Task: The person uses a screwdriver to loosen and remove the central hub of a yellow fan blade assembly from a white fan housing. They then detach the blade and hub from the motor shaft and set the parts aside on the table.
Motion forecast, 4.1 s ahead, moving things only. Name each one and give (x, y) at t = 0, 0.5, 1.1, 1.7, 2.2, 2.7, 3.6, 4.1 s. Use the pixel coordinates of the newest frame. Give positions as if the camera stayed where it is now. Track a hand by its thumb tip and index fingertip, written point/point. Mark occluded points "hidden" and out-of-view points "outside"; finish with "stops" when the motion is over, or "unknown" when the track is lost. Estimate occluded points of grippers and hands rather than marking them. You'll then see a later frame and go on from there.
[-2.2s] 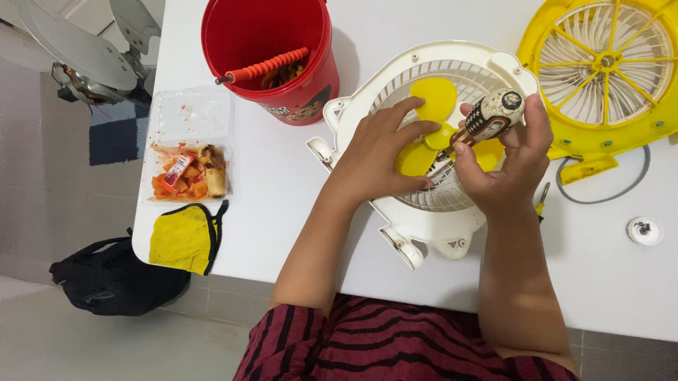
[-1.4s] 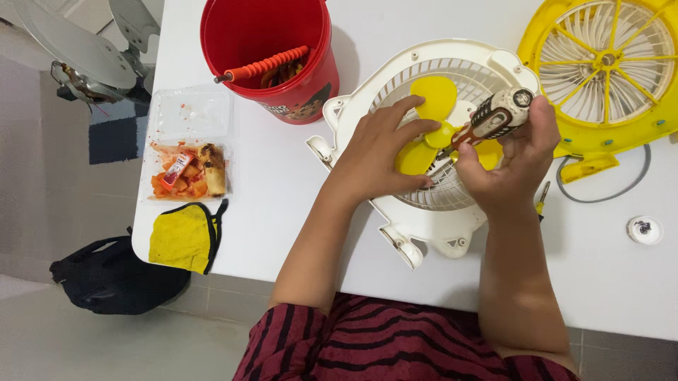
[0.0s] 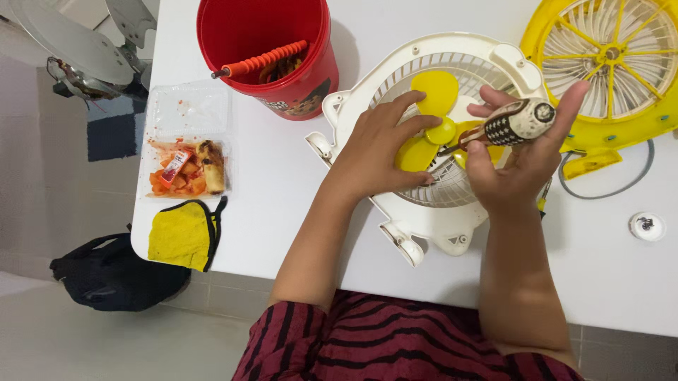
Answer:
right hand: (474, 138)/(576, 93) (472, 134)/(571, 98) (485, 139)/(569, 107) (471, 131)/(554, 108) (473, 133)/(558, 112) (470, 139)/(550, 114) (478, 139)/(572, 110) (490, 144)/(587, 114)

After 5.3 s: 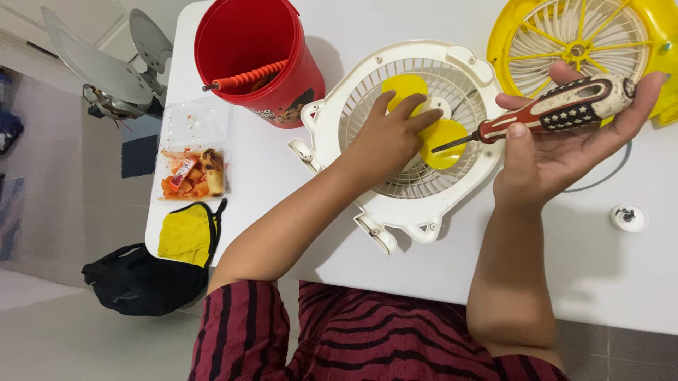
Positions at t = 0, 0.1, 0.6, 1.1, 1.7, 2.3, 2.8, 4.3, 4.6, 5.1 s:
flag-patterned screwdriver: (540, 114) (540, 114) (550, 118) (553, 211) (543, 227) (527, 196) stops
small black screwdriver: (515, 205) (515, 205) (515, 205) (515, 205) (515, 205) (439, 131) (422, 130) (424, 134) (421, 136) (415, 143)
left hand: (411, 150)/(412, 151) (412, 150)/(410, 151) (413, 146)/(412, 137) (419, 240)/(429, 212) (391, 242)/(404, 227) (376, 231)/(385, 223) stops
right hand: (523, 122)/(648, 93) (523, 121)/(650, 91) (545, 129)/(659, 93) (534, 202)/(574, 165) (532, 213)/(520, 190) (431, 146)/(455, 107) (416, 144)/(426, 108) (422, 141)/(417, 109) (418, 146)/(411, 112) (406, 152)/(401, 125)

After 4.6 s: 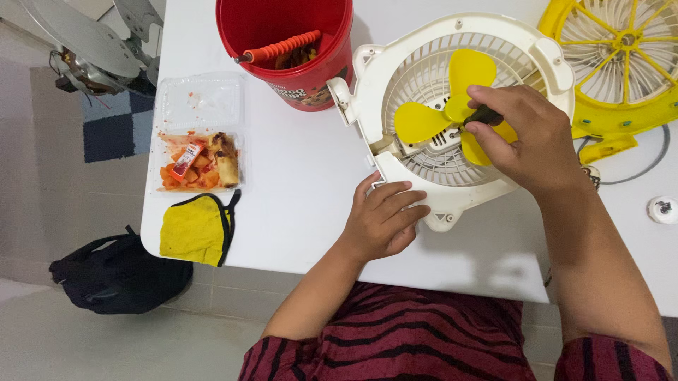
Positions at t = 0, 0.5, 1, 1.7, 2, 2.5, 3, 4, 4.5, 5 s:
small black screwdriver: (478, 116) (469, 125) (476, 119) (471, 123) (471, 122) (508, 118) (533, 122) (519, 110) (512, 107) (518, 106)
left hand: (412, 220)/(426, 210) (413, 218)/(426, 210) (414, 218)/(425, 210) (414, 219)/(426, 210) (414, 219)/(426, 209) (413, 218)/(425, 210) (412, 219)/(424, 210) (412, 219)/(423, 210) (413, 219)/(424, 210) (397, 162)/(394, 124)
right hand: (470, 127)/(473, 89) (455, 134)/(460, 104) (453, 133)/(474, 90) (464, 131)/(467, 100) (466, 131)/(469, 99) (505, 118)/(500, 86) (468, 143)/(468, 139) (467, 133)/(467, 126) (461, 141)/(461, 135) (470, 132)/(438, 121)

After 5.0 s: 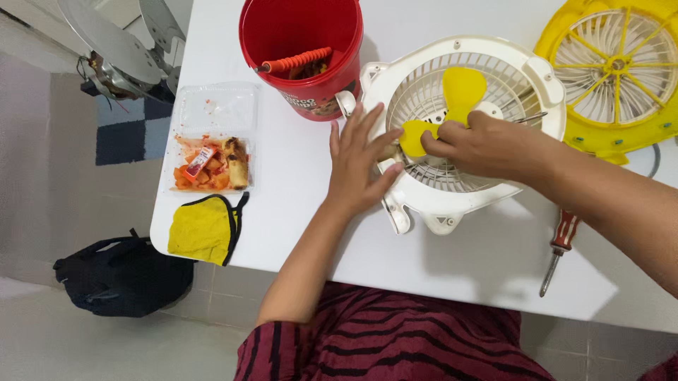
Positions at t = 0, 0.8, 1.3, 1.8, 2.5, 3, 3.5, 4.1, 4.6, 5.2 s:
small black screwdriver: (515, 121) (539, 111) (550, 131) (543, 116) (516, 112) (532, 109) (487, 111) (487, 114) outside outside
white fan housing: (461, 127) (460, 124) (461, 124) (461, 122) (462, 121) (462, 120) (460, 123) (464, 121) (448, 125) (448, 117)
yellow fan blade: (457, 122) (457, 122) (457, 122) (457, 122) (457, 122) (457, 122) (457, 122) (469, 113) (466, 119) (493, 114)
left hand: (401, 169)/(399, 134) (397, 163)/(400, 135) (395, 162)/(400, 135) (398, 163)/(399, 136) (396, 167)/(398, 150) (395, 168)/(396, 155) (398, 168)/(397, 154) (434, 153)/(440, 116) (426, 159)/(427, 121) (439, 157)/(432, 117)
right hand: (470, 144)/(441, 132) (468, 153)/(459, 145) (461, 153)/(463, 145) (456, 147)/(442, 123) (474, 141)/(469, 133) (479, 146)/(461, 137) (464, 146)/(467, 136) (461, 143)/(464, 139) outside (651, 213)/(661, 223)

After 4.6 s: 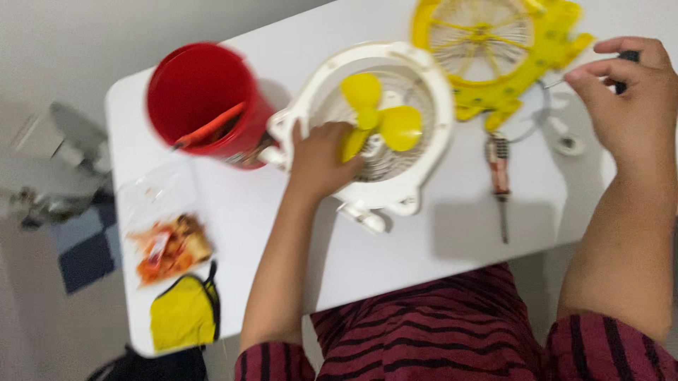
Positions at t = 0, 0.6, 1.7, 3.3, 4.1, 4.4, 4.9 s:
small black screwdriver: (625, 68) (614, 131) (617, 137) (531, 131) (393, 146) (388, 152) (385, 158)
white fan housing: (369, 126) (371, 117) (382, 114) (375, 148) stops
yellow fan blade: (368, 119) (372, 112) (380, 108) (361, 146) (366, 152) stops
left hand: (361, 161)/(351, 128) (371, 156)/(354, 123) (414, 197)/(392, 151) (375, 197)/(329, 163) (373, 217)/(346, 179) stops
right hand: (572, 87)/(576, 83) (573, 146)/(585, 153) (604, 138)/(620, 122) (524, 112)/(548, 87) (399, 154)/(409, 120) (389, 161)/(398, 132) (389, 168)/(393, 142)

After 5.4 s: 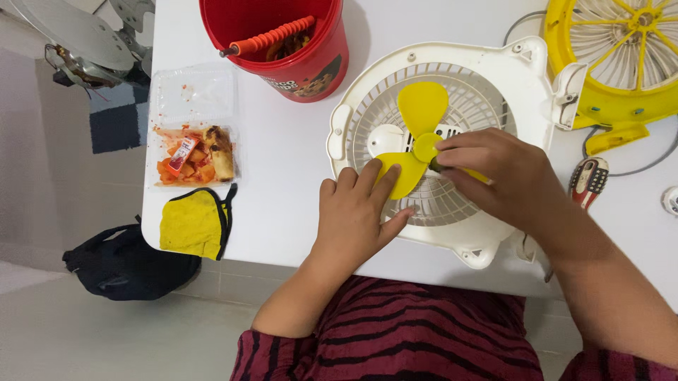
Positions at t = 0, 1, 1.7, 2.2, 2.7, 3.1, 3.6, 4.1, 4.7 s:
small black screwdriver: (439, 164) (439, 162) (441, 162) (446, 157) (447, 160) (444, 164) (440, 164) (439, 159) (458, 165)
left hand: (409, 214)/(393, 166) (449, 267)/(413, 166) (449, 266)/(415, 167) (450, 265)/(413, 165) (451, 265)/(414, 164) (448, 266)/(413, 166) (447, 264)/(413, 169) (447, 266)/(413, 164) (447, 268)/(415, 164)
right hand: (446, 179)/(446, 159) (437, 175)/(433, 146) (435, 173)/(432, 147) (442, 170)/(439, 138) (445, 170)/(441, 141) (444, 178)/(438, 153) (428, 175)/(435, 147) (442, 169)/(428, 145) (469, 171)/(463, 150)

